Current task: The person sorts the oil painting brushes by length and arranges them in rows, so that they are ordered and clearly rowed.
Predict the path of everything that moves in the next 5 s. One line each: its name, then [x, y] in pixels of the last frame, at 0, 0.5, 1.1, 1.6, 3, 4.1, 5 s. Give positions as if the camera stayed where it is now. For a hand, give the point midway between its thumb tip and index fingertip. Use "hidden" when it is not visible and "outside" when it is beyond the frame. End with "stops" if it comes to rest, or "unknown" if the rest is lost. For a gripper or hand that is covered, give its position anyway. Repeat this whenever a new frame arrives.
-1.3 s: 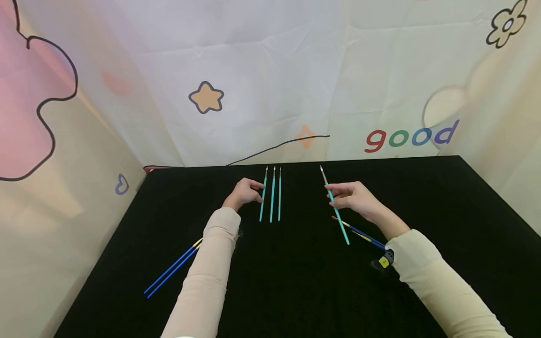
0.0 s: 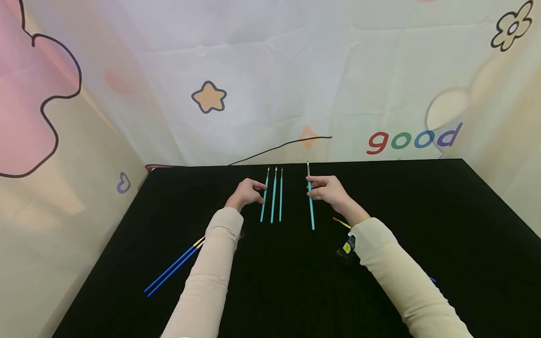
teal paintbrush: [310, 196] [302, 193] [294, 192] [292, 193] stops
right hand: [308, 184] [301, 183] [293, 183] [291, 184] [288, 186] [308, 184] [329, 189]

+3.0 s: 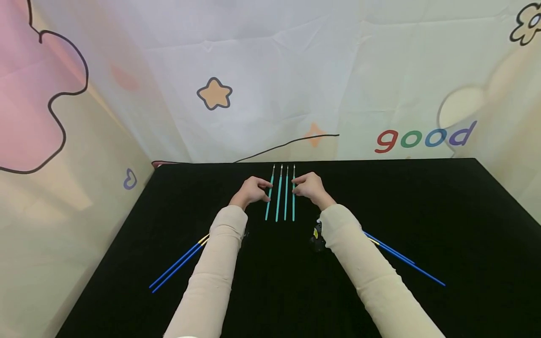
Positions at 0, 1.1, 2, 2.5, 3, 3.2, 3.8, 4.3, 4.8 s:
left hand: [274, 190] [269, 186] [264, 192] [258, 197] [254, 204] [251, 209] [243, 219] [230, 227] [217, 238]
right hand: [294, 185] [314, 183] [335, 188] [342, 195] [351, 201] [356, 204] [366, 215] [373, 227] [377, 236]

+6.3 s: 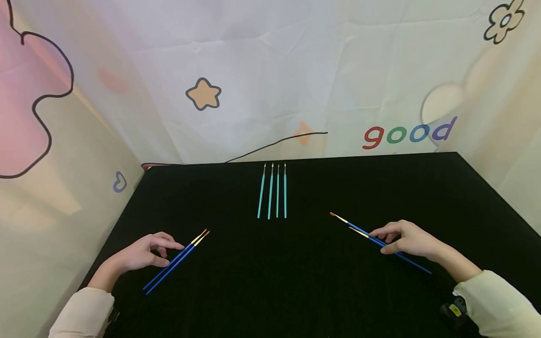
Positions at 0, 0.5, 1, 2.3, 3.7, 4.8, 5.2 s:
blue paintbrush with gold ferrule: [174, 259] [175, 259] [173, 257] [168, 255] [178, 248] [206, 247] [213, 249]
left hand: [186, 250] [188, 251] [186, 249] [183, 247] [193, 240] [216, 239] [223, 241]

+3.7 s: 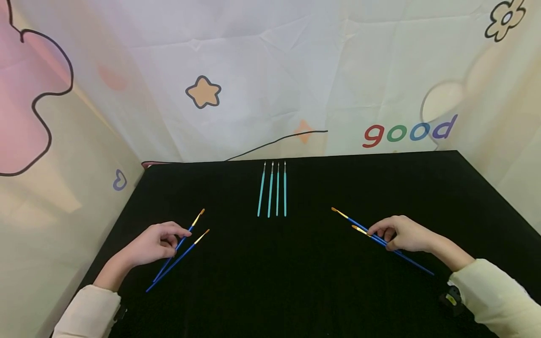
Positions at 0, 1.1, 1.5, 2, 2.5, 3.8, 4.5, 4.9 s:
blue paintbrush with gold ferrule: [178, 246] [206, 246] [213, 247] [223, 252] [232, 256] [244, 261] stops
blue paintbrush with gold ferrule: [368, 231] [369, 225] [366, 225] [365, 224] [363, 223] [349, 222] [337, 229] [331, 232]
left hand: [193, 238] [216, 238] [223, 239] [232, 245] [241, 248] [252, 251] stops
right hand: [372, 236] [372, 231] [371, 231] [370, 232] [366, 232] [351, 231] [340, 238] [332, 241]

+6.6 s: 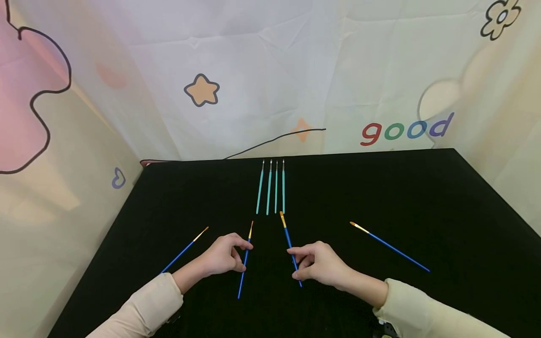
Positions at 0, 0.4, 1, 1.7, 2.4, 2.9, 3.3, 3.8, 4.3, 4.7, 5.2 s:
blue paintbrush with gold ferrule: [291, 249] [283, 252] [271, 256] [263, 257] stops
left hand: [253, 252] [254, 252] [254, 252] [254, 252] [253, 250] [249, 245] [244, 241] [236, 242] [227, 240] [217, 241] [209, 241]
right hand: [292, 256] [283, 260] [271, 261] [264, 262] [271, 257] [286, 254] [301, 251] [314, 246] [331, 240] [341, 237] [354, 233]

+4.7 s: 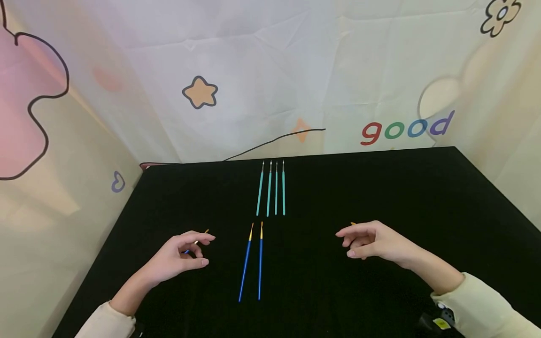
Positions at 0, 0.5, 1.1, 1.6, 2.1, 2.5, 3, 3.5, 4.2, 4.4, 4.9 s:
blue paintbrush with gold ferrule: [186, 252] [186, 252] [186, 252] [186, 252] [177, 261] [177, 261] [175, 260] [182, 254] [199, 252] [207, 252] [221, 254]
left hand: [218, 244] [209, 244] [202, 244] [201, 244] [200, 247] [199, 245] [197, 242] [202, 237] [217, 234] [223, 233] [235, 235]
right hand: [342, 239] [355, 234] [367, 231] [372, 233] [373, 238] [376, 238] stops

